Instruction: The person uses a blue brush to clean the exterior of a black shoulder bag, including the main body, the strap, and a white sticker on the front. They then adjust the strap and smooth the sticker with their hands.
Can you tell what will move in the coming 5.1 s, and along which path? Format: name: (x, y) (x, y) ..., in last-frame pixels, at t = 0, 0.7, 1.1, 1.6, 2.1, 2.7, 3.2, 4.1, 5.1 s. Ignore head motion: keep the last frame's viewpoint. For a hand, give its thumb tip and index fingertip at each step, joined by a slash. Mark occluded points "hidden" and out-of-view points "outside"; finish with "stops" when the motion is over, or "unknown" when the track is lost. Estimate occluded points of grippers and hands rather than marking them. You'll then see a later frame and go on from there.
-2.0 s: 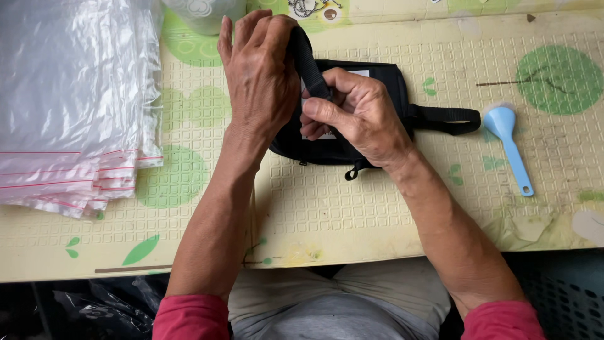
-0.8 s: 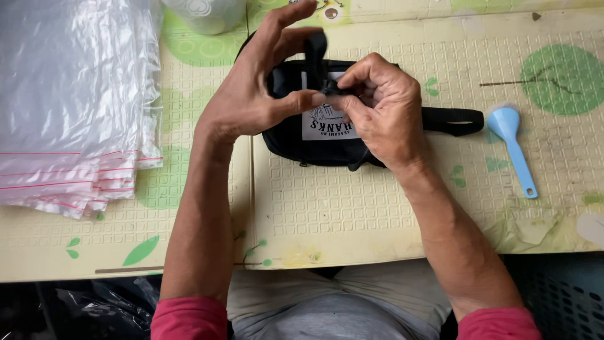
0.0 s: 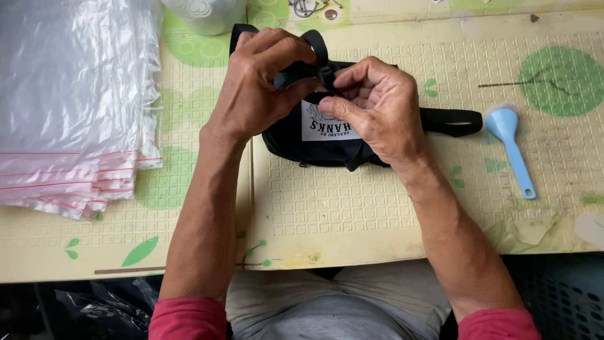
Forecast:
left hand: (319, 83)/(312, 62) (324, 70)/(317, 78) (325, 84)/(325, 76) (334, 54)/(320, 76) (290, 18)/(278, 49) (265, 10)/(259, 39) (285, 14)/(274, 40) (315, 36)/(304, 31) (334, 91)/(346, 87)
right hand: (319, 106)/(337, 87) (322, 89)/(326, 73) (326, 84)/(339, 72) (326, 80)/(341, 70) (322, 100)/(331, 99) (346, 134)/(346, 114) (367, 158)/(355, 135) (359, 151)/(353, 130) (361, 140)/(372, 127)

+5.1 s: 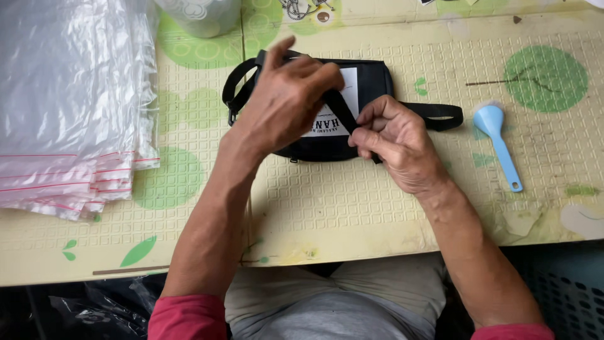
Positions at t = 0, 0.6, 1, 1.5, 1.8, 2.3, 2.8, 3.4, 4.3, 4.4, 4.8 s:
black shoulder bag with strap and white sticker: (323, 109) (322, 112) (316, 109) (306, 104) (311, 100) (312, 99) (315, 104) (320, 101) stops
left hand: (325, 91)/(337, 87) (310, 48)/(308, 41) (253, 38)/(262, 9) (234, 32)/(245, 39) (191, 9)/(221, 12) (78, 28)/(111, 60) (307, 53)/(322, 51) (233, 98)/(287, 66) (270, 138)/(273, 132) (276, 142)/(270, 142) (321, 132)/(320, 130)
right hand: (353, 137)/(363, 125) (334, 142)/(330, 102) (312, 114)/(321, 130) (386, 66)/(319, 95) (318, 98)/(323, 100) (309, 118)/(323, 100) (309, 120)/(292, 93) (357, 148)/(347, 144) (351, 103)/(346, 80) (372, 100)/(366, 97) (363, 148)/(360, 135)

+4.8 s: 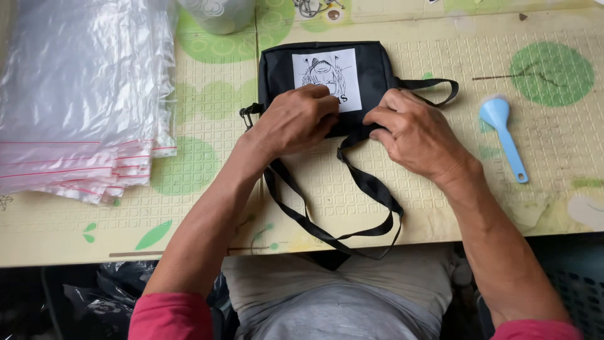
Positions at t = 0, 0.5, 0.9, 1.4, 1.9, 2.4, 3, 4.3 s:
left hand: (331, 121)/(330, 119) (327, 107)/(322, 103) (329, 112)/(323, 109) (335, 114)/(327, 108) (345, 106)/(334, 102) (345, 123)/(332, 103) (336, 110)/(340, 98) (336, 116)/(339, 106)
right hand: (371, 137)/(368, 124) (372, 135)/(371, 121) (351, 117)/(364, 116) (389, 100)/(384, 75) (351, 117)/(369, 79) (391, 106)/(379, 80) (387, 104)/(387, 73) (382, 90)/(396, 64)

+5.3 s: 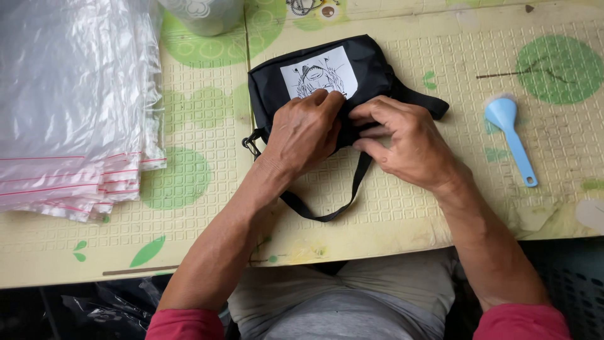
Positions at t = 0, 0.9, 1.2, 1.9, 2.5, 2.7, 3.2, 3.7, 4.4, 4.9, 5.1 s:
black shoulder bag with strap and white sticker: (321, 93) (323, 99) (319, 102) (319, 101) (317, 102) (317, 103) (316, 102) (311, 103) stops
left hand: (336, 117)/(337, 112) (334, 127)/(339, 119) (334, 134)/(332, 113) (330, 100)/(318, 132) (307, 85)/(316, 112) (308, 86)/(314, 115) (298, 80)/(313, 109) (288, 75)/(310, 109) (269, 68)/(307, 110) (269, 58)/(307, 111) (277, 70)/(310, 115)
right hand: (357, 142)/(347, 119) (372, 104)/(383, 66) (379, 120)/(376, 64) (380, 102)/(364, 84) (382, 112)/(367, 82) (368, 129)/(363, 80) (368, 134)/(376, 76) (321, 153)/(323, 162) (288, 166)/(301, 150) (301, 177)/(305, 179) (313, 155)/(311, 157)

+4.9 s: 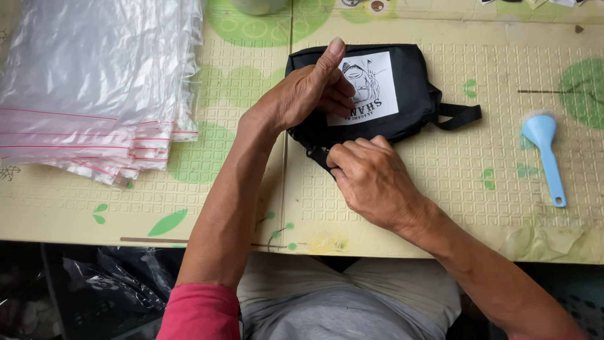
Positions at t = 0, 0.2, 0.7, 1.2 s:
left hand: (340, 39)/(354, 101) (343, 53)/(356, 106) (347, 56)/(357, 104) (353, 92)/(348, 104)
right hand: (336, 168)/(340, 170) (353, 147)/(351, 149) (329, 144)/(338, 144) (339, 145)/(335, 145)

